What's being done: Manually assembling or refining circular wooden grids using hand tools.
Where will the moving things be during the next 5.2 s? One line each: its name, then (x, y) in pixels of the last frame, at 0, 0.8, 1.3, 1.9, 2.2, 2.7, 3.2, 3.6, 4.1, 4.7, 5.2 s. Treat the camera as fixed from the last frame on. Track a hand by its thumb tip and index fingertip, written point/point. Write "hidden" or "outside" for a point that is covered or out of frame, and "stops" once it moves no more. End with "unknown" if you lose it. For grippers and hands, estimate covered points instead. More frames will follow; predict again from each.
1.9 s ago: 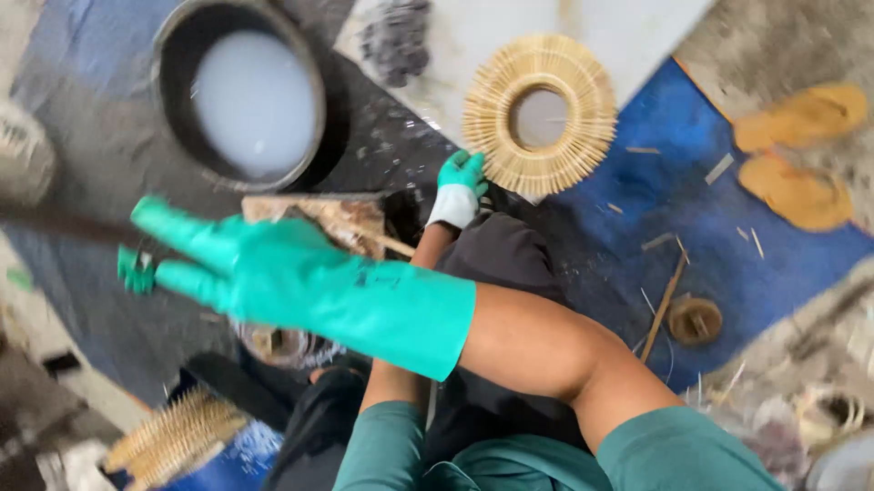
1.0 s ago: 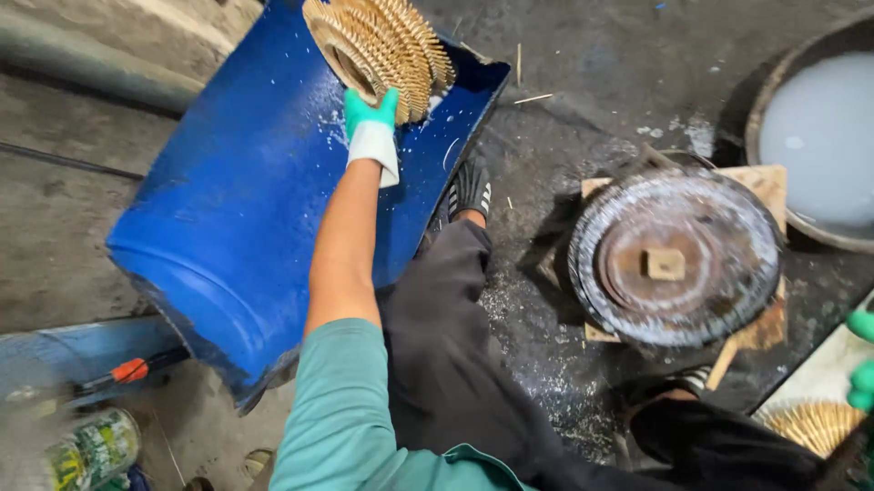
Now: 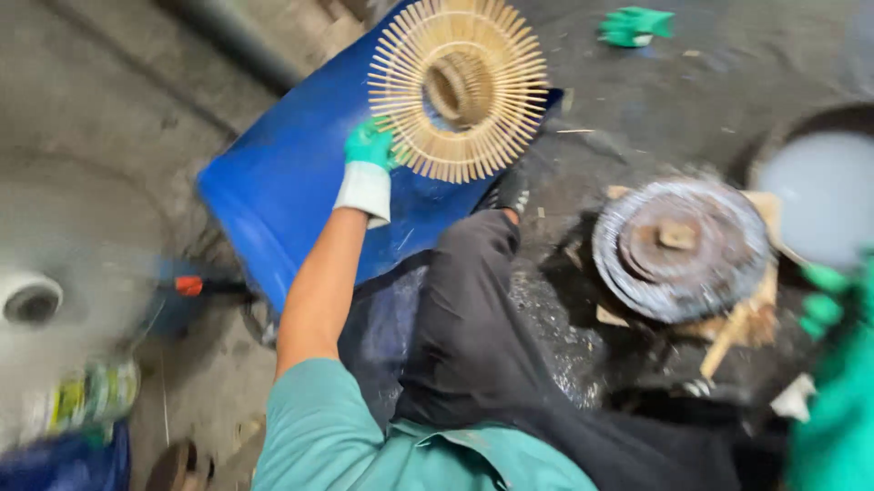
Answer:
spoked bamboo ring: (457, 87) (760, 225) (760, 178) (749, 198) (750, 193) (773, 232) (725, 194) (762, 224) (733, 193) (720, 192) (735, 204)
long dark metal blade: hidden (847, 349) (762, 441) (671, 392) (679, 395) (682, 395) (675, 395) (686, 390) (687, 423) (696, 387) (697, 396)
left hand: (390, 133)/(388, 118) (622, 206)/(635, 182) (637, 188)/(642, 158) (634, 192)/(636, 160) (634, 188)/(636, 158) (648, 217)/(658, 182) (628, 188)/(625, 159) (644, 217)/(650, 182) (627, 194)/(626, 166) (626, 200)/(624, 172) (627, 216)/(631, 189)

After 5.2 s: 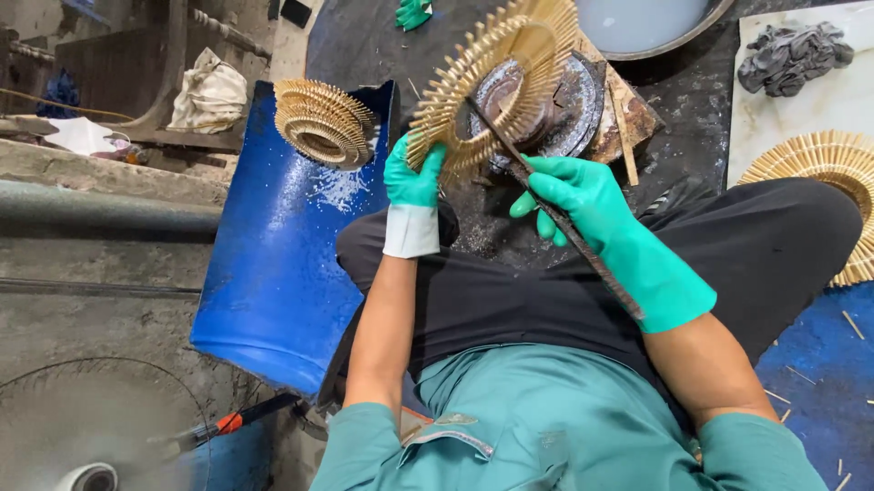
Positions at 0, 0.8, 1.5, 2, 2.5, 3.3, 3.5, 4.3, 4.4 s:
spoked bamboo ring: (492, 87) (513, 92) (493, 93) (510, 89) (499, 94) (501, 101) (511, 103) (496, 109) (506, 113)
long dark metal blade: (554, 209) (557, 214) (556, 224) (555, 212) (574, 242) (579, 235) (572, 233) (564, 232) (565, 227)
left hand: (444, 147)/(430, 130) (447, 144)/(432, 122) (434, 140)/(419, 126) (458, 148)/(439, 122) (439, 147)/(423, 132) (443, 146)/(428, 131) (446, 146)/(429, 127) (446, 157)/(430, 140) (457, 160)/(438, 138)
right hand: (538, 177)/(522, 163) (535, 185)/(520, 174) (532, 188)/(518, 173) (534, 182)/(520, 168) (534, 197)/(521, 180) (542, 191)/(529, 178) (543, 197)/(528, 183) stops

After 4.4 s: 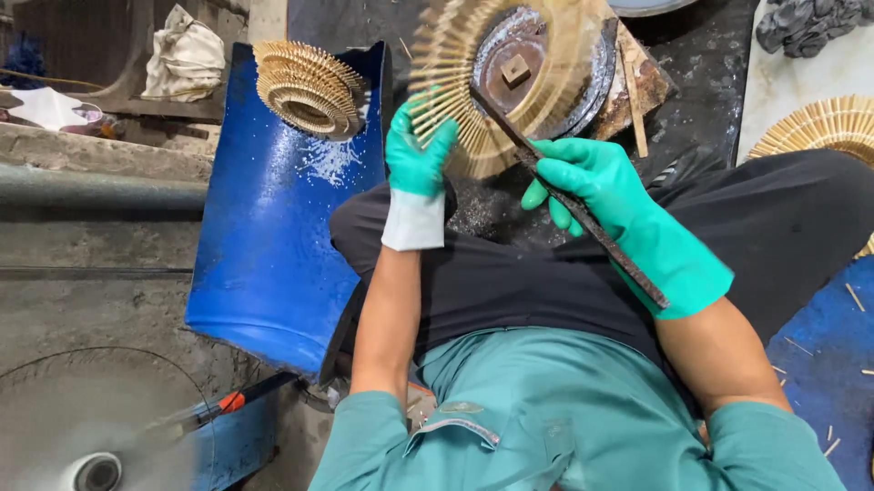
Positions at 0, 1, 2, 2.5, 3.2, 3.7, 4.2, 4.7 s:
spoked bamboo ring: (503, 68) (486, 71) (502, 90) (487, 87) (499, 86) (498, 78) stops
long dark metal blade: (569, 198) (632, 235) (579, 61) (572, 75) (586, 98) (586, 132) (590, 143) (605, 160)
round metal turntable: (535, 75) (535, 75) (535, 75) (535, 75) outside outside outside outside
left hand: (449, 124)/(428, 100) (431, 120)/(414, 106) (466, 137)/(440, 120) (481, 118)/(462, 76) (511, 121)/(503, 69) (518, 109)/(482, 54) (517, 112)/(494, 56) (514, 111)/(495, 51)
right hand: (544, 167)/(528, 152) (590, 166)/(574, 143) (545, 73)/(557, 73) (538, 82)/(552, 81) (565, 75)/(573, 93) (582, 95)/(582, 82) (584, 104)/(582, 95) (603, 122)/(598, 111)

